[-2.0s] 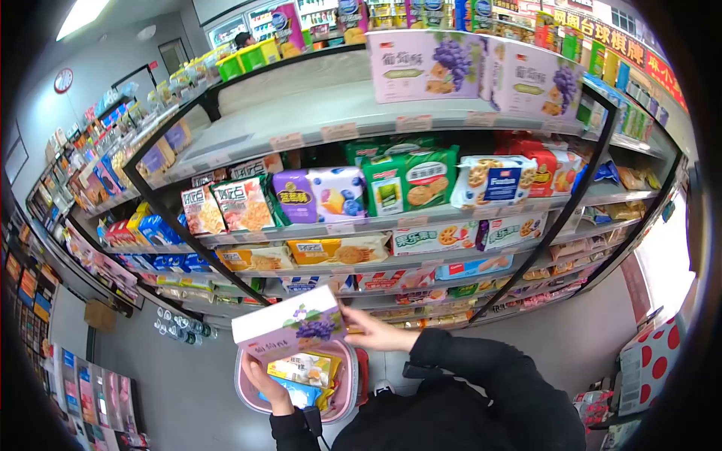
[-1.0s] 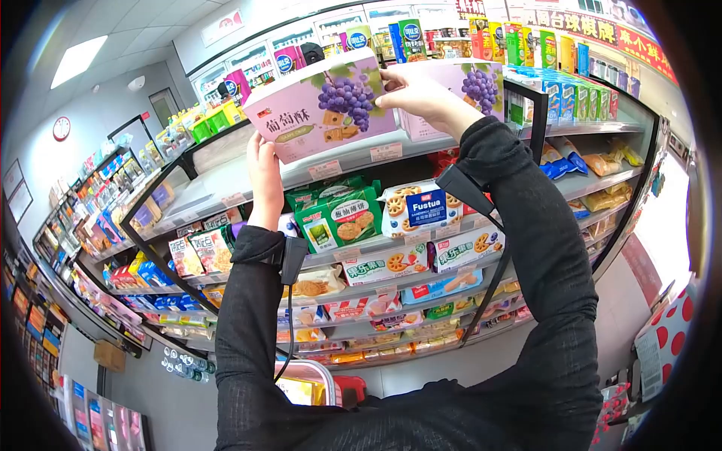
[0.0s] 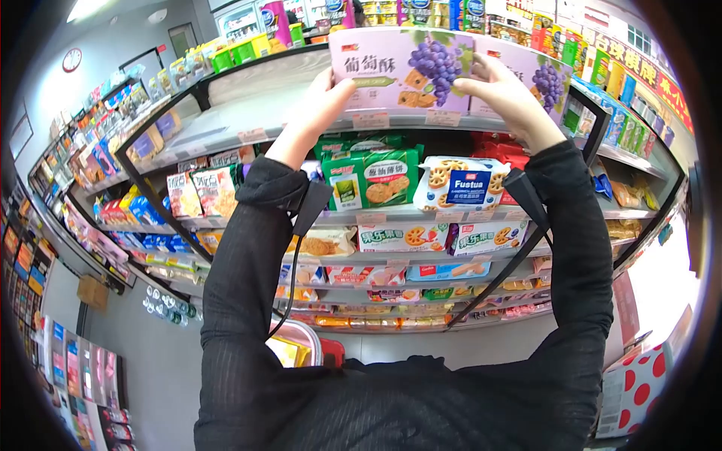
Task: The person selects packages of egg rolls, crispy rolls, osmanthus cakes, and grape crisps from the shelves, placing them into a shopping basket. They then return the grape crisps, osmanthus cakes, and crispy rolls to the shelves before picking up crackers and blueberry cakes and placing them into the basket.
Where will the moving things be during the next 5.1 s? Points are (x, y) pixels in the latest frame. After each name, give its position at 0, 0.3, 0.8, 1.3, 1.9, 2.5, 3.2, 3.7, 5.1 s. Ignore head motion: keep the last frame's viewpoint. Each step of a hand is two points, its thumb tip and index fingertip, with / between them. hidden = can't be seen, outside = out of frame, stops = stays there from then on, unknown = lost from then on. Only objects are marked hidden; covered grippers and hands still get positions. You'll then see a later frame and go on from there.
yellow osmanthus cake box: (283, 353) (283, 353) (283, 353) (283, 353) (275, 352) (280, 355) (264, 336) (301, 332) (238, 82)
blue crispy roll pack: (265, 380) (265, 380) (265, 380) (265, 380) (257, 375) (247, 366) stops
left hand: (350, 83)/(339, 71) (325, 184)/(316, 145) (293, 340)/(295, 334) (259, 373)/(260, 370) (232, 365)/(230, 360) (245, 345)/(243, 343) (233, 332)/(232, 326) (256, 346)/(261, 340) (174, 117)/(170, 99)
right hand: (455, 80)/(464, 52) (439, 191)/(452, 133) (363, 335)/(364, 319) (298, 362)/(293, 355) (291, 352)/(294, 343) (294, 362)/(295, 361) (282, 343)/(280, 327) (333, 328)/(334, 306) (297, 84)/(296, 56)

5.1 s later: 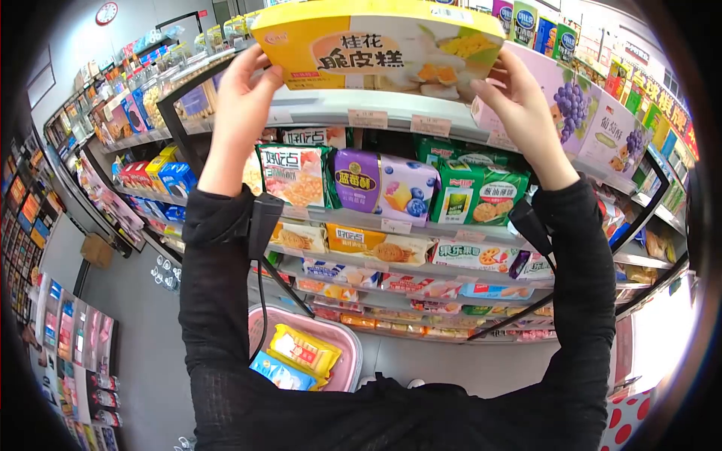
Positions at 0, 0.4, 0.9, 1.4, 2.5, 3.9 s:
yellow osmanthus cake box: (378, 48) (337, 47) (262, 72) (257, 82) hidden (262, 78)
blue crispy roll pack: (282, 373) (282, 373) (282, 373) (282, 373) (279, 373) (343, 341)
left hand: (281, 65)/(275, 40) (265, 65)/(261, 45) (218, 92)/(219, 77) (223, 94)/(220, 83) (258, 374)/(254, 367) (297, 331)/(303, 339)
right hand: (477, 83)/(478, 49) (419, 64)/(419, 40) (318, 76)/(331, 65) (308, 87)/(327, 71) (324, 377)/(323, 372) (376, 336)/(378, 329)

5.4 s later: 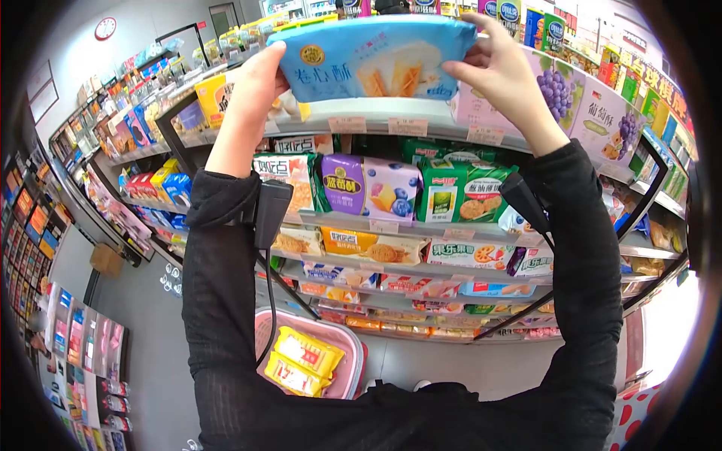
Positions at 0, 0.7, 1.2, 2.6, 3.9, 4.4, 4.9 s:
blue crispy roll pack: (372, 59) (379, 79) (379, 87) (372, 98) stops
left hand: (279, 42)/(296, 47) (320, 61)/(299, 48) (326, 58)/(303, 50) (286, 349)/(287, 343) (290, 406)/(292, 402) (246, 365)/(250, 364) (272, 340)/(269, 334)
right hand: (449, 64)/(457, 27) (450, 67)/(447, 48) (443, 71)/(451, 59) (411, 353)/(410, 341) (374, 431)/(373, 421) (290, 390)/(294, 385) (317, 363)/(337, 363)

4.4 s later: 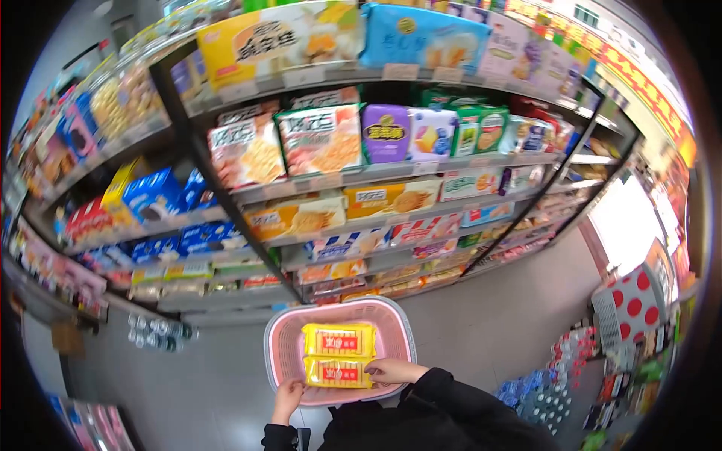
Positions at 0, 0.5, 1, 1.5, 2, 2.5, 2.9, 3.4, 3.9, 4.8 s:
yellow egg roll pack: (338, 341) (339, 339) (340, 342) (342, 340) (358, 362) (365, 353) (375, 358) (348, 380) (230, 413) (206, 359)
left hand: (299, 384)/(301, 381) (307, 344)/(297, 339) (314, 334)/(304, 332) (309, 339)/(311, 339) (315, 379)/(313, 373) (327, 373)/(324, 367) (339, 368)/(336, 363) (305, 393)/(307, 383) (186, 414)/(188, 410) (170, 350)/(174, 349)
right hand: (371, 379)/(367, 373) (362, 344)/(378, 336) (365, 343)/(374, 344) (369, 340)/(378, 343) (403, 359)/(406, 354) (420, 353)/(425, 346) (424, 352)/(425, 349) (388, 379)/(391, 368) (239, 419)/(246, 401) (211, 356)/(215, 356)

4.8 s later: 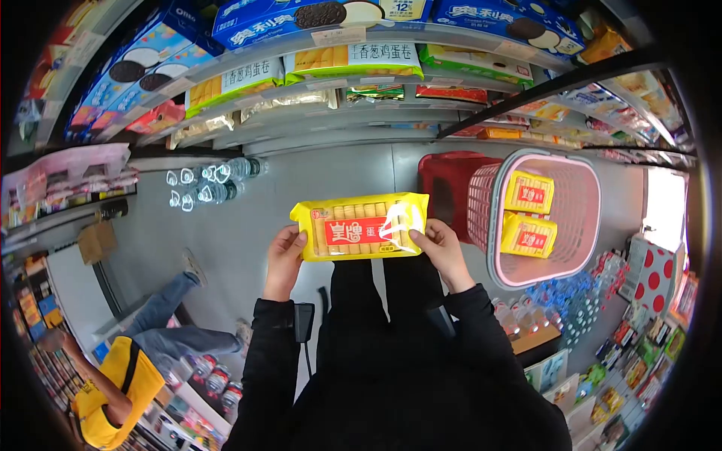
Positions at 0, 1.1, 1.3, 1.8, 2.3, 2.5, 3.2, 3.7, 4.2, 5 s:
yellow egg roll pack: (360, 228) (361, 212) (359, 194) (362, 142) (363, 141) (364, 140) (364, 131) (360, 141) (368, 151) (365, 132)
left hand: (301, 233)/(306, 228) (320, 210)/(325, 206) (324, 195)/(329, 192) (337, 148)/(341, 141) (339, 148)/(341, 142) (340, 147)/(342, 141) (339, 143)/(338, 130) (335, 158)/(334, 144) (331, 167)/(336, 151) (339, 151)/(337, 136)
right hand: (413, 233)/(414, 231) (392, 221)/(395, 224) (385, 201)/(386, 202) (386, 144)/(388, 142) (386, 142)/(392, 142) (387, 141)/(394, 143) (388, 136)/(386, 131) (384, 144)/(384, 140) (397, 158)/(398, 157) (391, 137)/(390, 135)

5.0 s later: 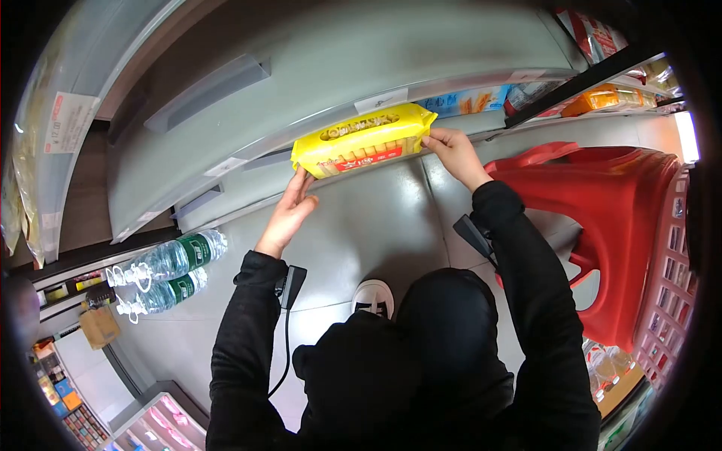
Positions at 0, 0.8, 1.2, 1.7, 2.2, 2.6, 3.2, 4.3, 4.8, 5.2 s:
left hand: (313, 202)/(303, 166) (319, 203)/(306, 175) (314, 233)/(313, 206) unknown
right hand: (426, 140)/(421, 137) (420, 146)/(417, 143) (445, 186)/(443, 171) unknown

